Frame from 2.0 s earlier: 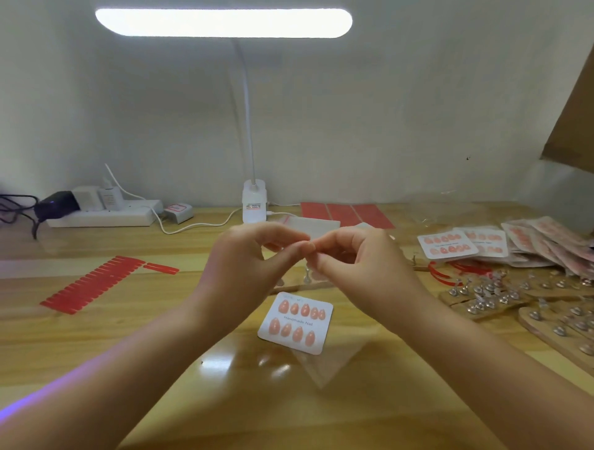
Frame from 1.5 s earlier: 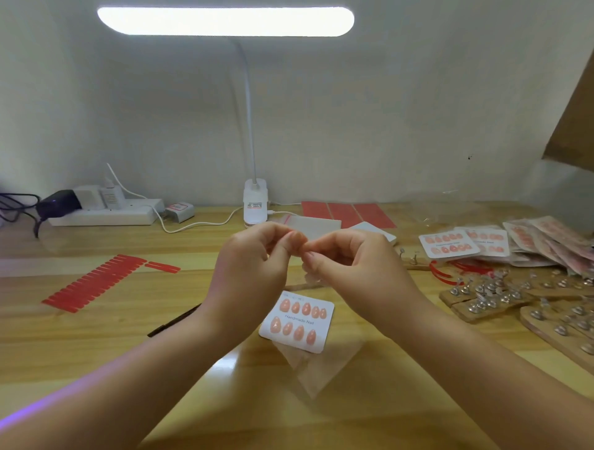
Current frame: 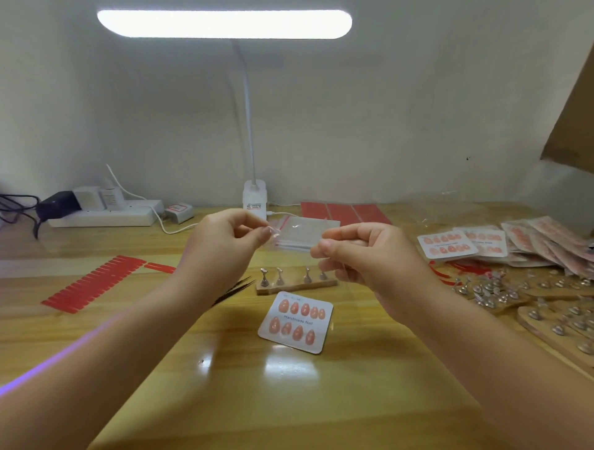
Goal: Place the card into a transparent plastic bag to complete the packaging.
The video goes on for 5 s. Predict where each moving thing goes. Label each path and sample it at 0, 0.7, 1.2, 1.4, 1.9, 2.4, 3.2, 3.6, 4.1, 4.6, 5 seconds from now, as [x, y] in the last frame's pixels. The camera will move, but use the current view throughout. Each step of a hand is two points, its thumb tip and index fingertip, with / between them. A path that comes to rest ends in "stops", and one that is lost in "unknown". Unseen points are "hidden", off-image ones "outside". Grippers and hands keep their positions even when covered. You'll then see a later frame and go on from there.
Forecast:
transparent plastic bag: [311, 283] [310, 284] [319, 270] [319, 270] [342, 310] hidden hidden hidden hidden hidden hidden
left hand: [271, 224]/[272, 230] [289, 233]/[284, 237] [258, 227]/[264, 226] [240, 220]/[250, 216] [266, 209]/[266, 210] [439, 225]/[440, 225] [432, 239]/[433, 248] [466, 231]/[441, 254] [473, 263]/[469, 248] [435, 241]/[450, 227] [432, 243]/[437, 238]
right hand: [317, 246]/[322, 236] [320, 248]/[325, 241] [336, 232]/[336, 229] [336, 234]/[337, 230] [323, 280]/[323, 277] [341, 300]/[352, 311] [351, 296]/[343, 273] [347, 297]/[340, 270] [348, 299]/[343, 269] [348, 295]/[342, 266] [350, 294]/[344, 272]

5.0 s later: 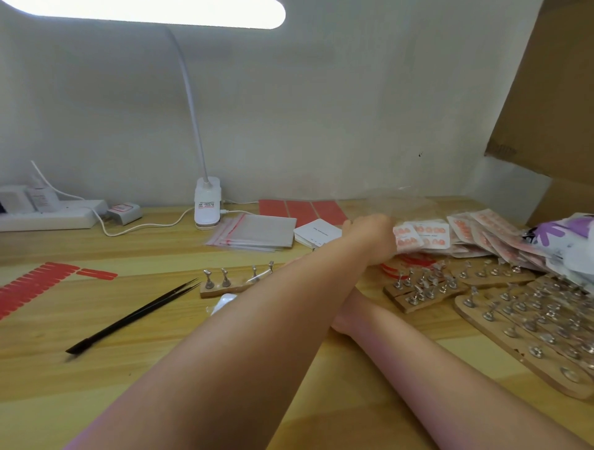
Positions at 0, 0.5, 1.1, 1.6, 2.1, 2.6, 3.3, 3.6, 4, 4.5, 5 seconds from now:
white card with pink press-on nails: [224, 305] [224, 305] [224, 305] [224, 324] [194, 235] [191, 204] [170, 203] [164, 199] [172, 203] [176, 210] [183, 242]
transparent plastic bag: hidden hidden [299, 297] [325, 304] [335, 278] [320, 262] [286, 260] [288, 258] [280, 254] [275, 258] [254, 248]
left hand: [382, 237]/[388, 233] [415, 236]/[408, 189] [224, 297]/[191, 313] [260, 345]/[217, 305] [211, 261]/[193, 219] [170, 228]/[195, 208] [164, 195]/[143, 166] [158, 189]/[131, 161] [165, 197]/[146, 169] [174, 206]/[156, 176] [184, 229]/[182, 190]
right hand: [300, 291]/[296, 269] [300, 288]/[295, 298] [283, 275]/[276, 265] [302, 273]/[298, 256] [310, 261]/[312, 244] [293, 271]/[295, 239] [258, 284]/[263, 241] [260, 274]/[267, 239] [251, 271]/[262, 227] [238, 272]/[246, 225] [241, 249]/[244, 223]

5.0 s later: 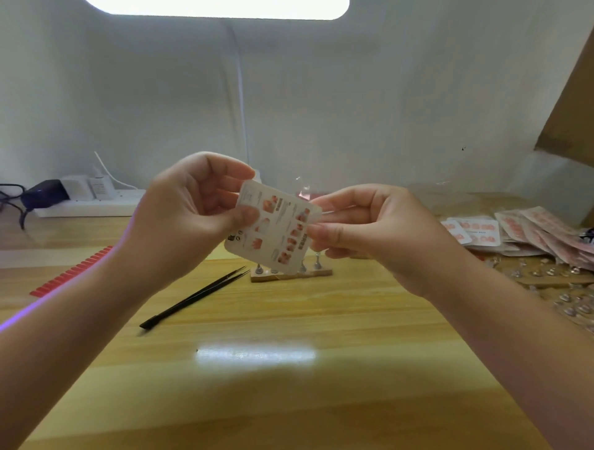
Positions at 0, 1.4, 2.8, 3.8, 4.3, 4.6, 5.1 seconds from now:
white card with pink press-on nails: [273, 226] [309, 265] [296, 269] [259, 275] [323, 354] [383, 378] [446, 371]
transparent plastic bag: [320, 237] [307, 259] [296, 259] [262, 271] [328, 352] [388, 376] [447, 365]
wooden nail stand with metal pegs: [291, 274] hidden hidden [318, 288] [393, 314] [429, 321] [466, 317]
left hand: [256, 216]/[253, 179] [271, 239]/[289, 232] [269, 230]/[275, 238] [240, 237]/[250, 245] [327, 301]/[321, 308] [370, 311]/[370, 321] [418, 307]/[423, 316]
right hand: [312, 237]/[308, 212] [308, 234]/[301, 219] [318, 222]/[316, 231] [332, 295]/[343, 288] [425, 320]/[423, 308] [467, 325]/[472, 317] [499, 310]/[540, 313]

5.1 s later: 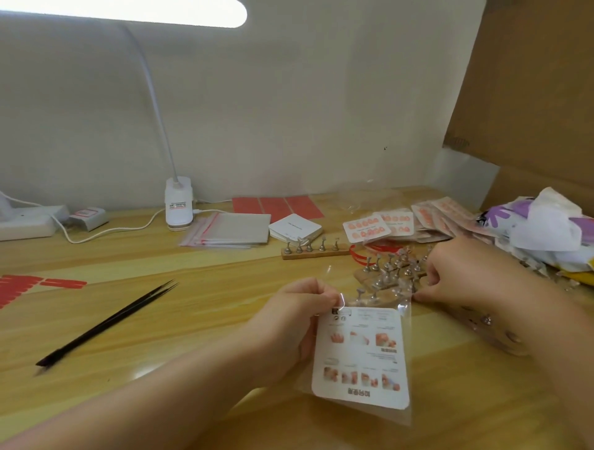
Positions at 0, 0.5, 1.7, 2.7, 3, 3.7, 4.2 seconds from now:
white card with pink press-on nails: [360, 356] [366, 345] [231, 262] [220, 260] [218, 256] [213, 252] [225, 249]
transparent plastic bag: [360, 351] [366, 339] [231, 254] [220, 258] [217, 251] [212, 248] [224, 244]
wooden nail stand with metal pegs: [385, 302] [384, 291] [324, 301] stops
left hand: [336, 300]/[337, 308] [337, 294]/[337, 303] [196, 209]/[208, 221] [176, 216]/[186, 211] [171, 208]/[183, 203] [210, 231]/[202, 196] [197, 223]/[196, 194]
right hand: [412, 292]/[442, 290] [405, 277]/[427, 280] [255, 216]/[253, 214] [253, 217]/[251, 222] [249, 220]/[257, 202] [218, 216]/[240, 179] [236, 215]/[262, 177]

